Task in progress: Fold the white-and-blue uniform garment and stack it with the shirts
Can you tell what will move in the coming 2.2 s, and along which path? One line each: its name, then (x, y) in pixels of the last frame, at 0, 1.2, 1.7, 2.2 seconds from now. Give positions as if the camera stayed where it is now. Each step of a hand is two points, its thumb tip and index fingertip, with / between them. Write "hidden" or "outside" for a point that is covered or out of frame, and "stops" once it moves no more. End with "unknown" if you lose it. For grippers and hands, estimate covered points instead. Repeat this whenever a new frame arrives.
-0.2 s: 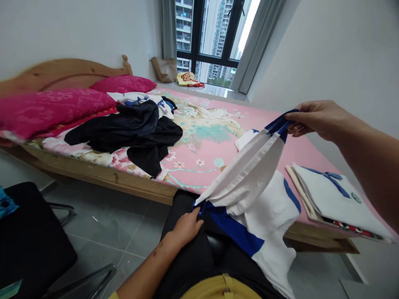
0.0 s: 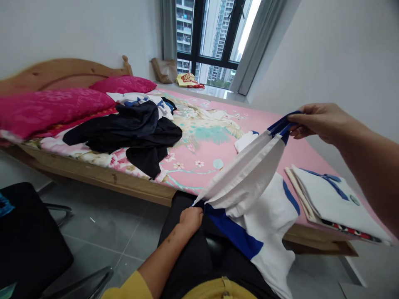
white-and-blue long-sleeve uniform shirt: (259, 198) (244, 201) (213, 181) (220, 189)
left hand: (202, 214)/(201, 215) (170, 230)/(170, 234) (162, 217)/(160, 219) (163, 227)/(159, 231)
right hand: (289, 118)/(290, 119) (280, 127)/(277, 129) (215, 110)/(215, 110) (283, 212)/(281, 218)

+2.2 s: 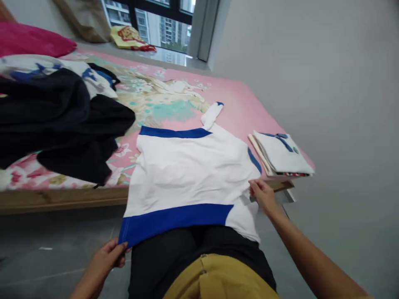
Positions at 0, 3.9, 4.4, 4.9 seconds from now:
white-and-blue long-sleeve uniform shirt: (190, 176) hidden hidden (188, 100)

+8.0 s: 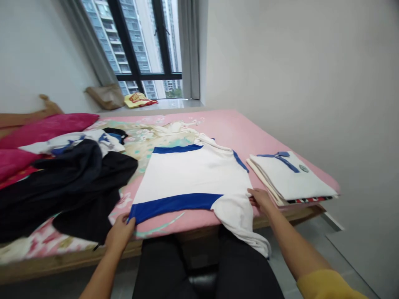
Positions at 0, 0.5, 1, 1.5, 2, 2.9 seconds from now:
white-and-blue long-sleeve uniform shirt: (190, 179) (190, 179) (191, 186) (196, 183) (195, 181) (198, 189)
left hand: (136, 215)/(130, 213) (133, 223)/(131, 218) (142, 245)/(136, 240) (168, 282)/(168, 270) unknown

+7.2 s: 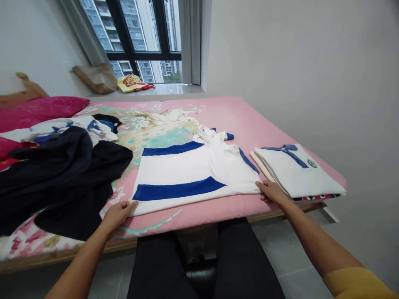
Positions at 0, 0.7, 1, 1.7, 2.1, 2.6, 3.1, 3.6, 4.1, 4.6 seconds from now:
white-and-blue long-sleeve uniform shirt: (193, 170) (187, 175) (191, 173) (204, 170) (206, 165) (195, 160) (193, 156) (192, 152) (205, 151) (204, 159)
left hand: (137, 203)/(130, 213) (139, 192)/(136, 200) (138, 194)/(134, 194) (143, 188)/(147, 181) (144, 186)/(141, 188) (144, 185)/(142, 188) (141, 182)/(138, 183) (146, 182)/(138, 183) (138, 190)/(132, 192) (138, 197)/(132, 196)
right hand: (256, 183)/(260, 189) (258, 185)/(258, 188) (257, 184)/(260, 190) (262, 184)/(258, 184) (259, 182)/(259, 180) (229, 150)/(229, 148) (230, 135)/(229, 137) (239, 143)/(239, 145) (258, 180)/(260, 182) (256, 183)/(260, 188)

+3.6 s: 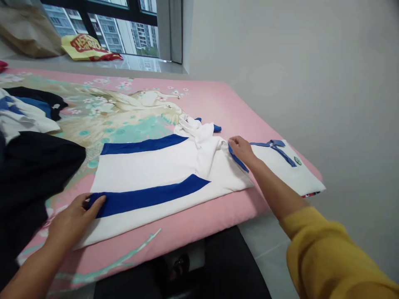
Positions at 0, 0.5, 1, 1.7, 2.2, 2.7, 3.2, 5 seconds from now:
white-and-blue long-sleeve uniform shirt: (171, 170) (199, 188) (195, 197) (144, 245) (181, 270) (181, 270) (181, 270) (243, 180)
left hand: (105, 198)/(93, 197) (90, 214)/(82, 214) (91, 223)/(83, 220) (78, 246)/(79, 230) (81, 260)/(98, 238) (71, 254)/(94, 231) (97, 259)/(120, 237) (309, 107)/(289, 107)
right hand: (230, 141)/(230, 142) (252, 185)/(252, 186) (248, 187)/(252, 192) (249, 197)/(242, 189) (249, 194)/(239, 186) (251, 190)/(240, 184) (241, 216)/(229, 215) (213, 205)/(203, 189)

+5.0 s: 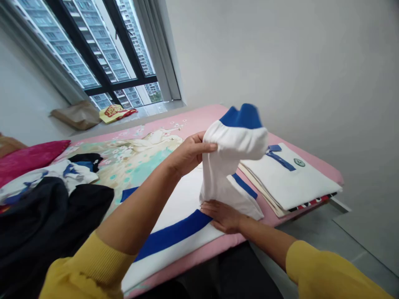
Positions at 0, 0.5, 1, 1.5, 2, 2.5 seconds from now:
white-and-blue long-sleeve uniform shirt: (190, 203) (179, 219) (182, 223) stops
left hand: (217, 149)/(218, 145) (115, 248)/(121, 240) (122, 254)/(119, 254) (125, 254)/(129, 249) (126, 258)/(123, 257) (116, 253)/(115, 254)
right hand: (212, 224)/(201, 210) (214, 228)/(208, 213) stops

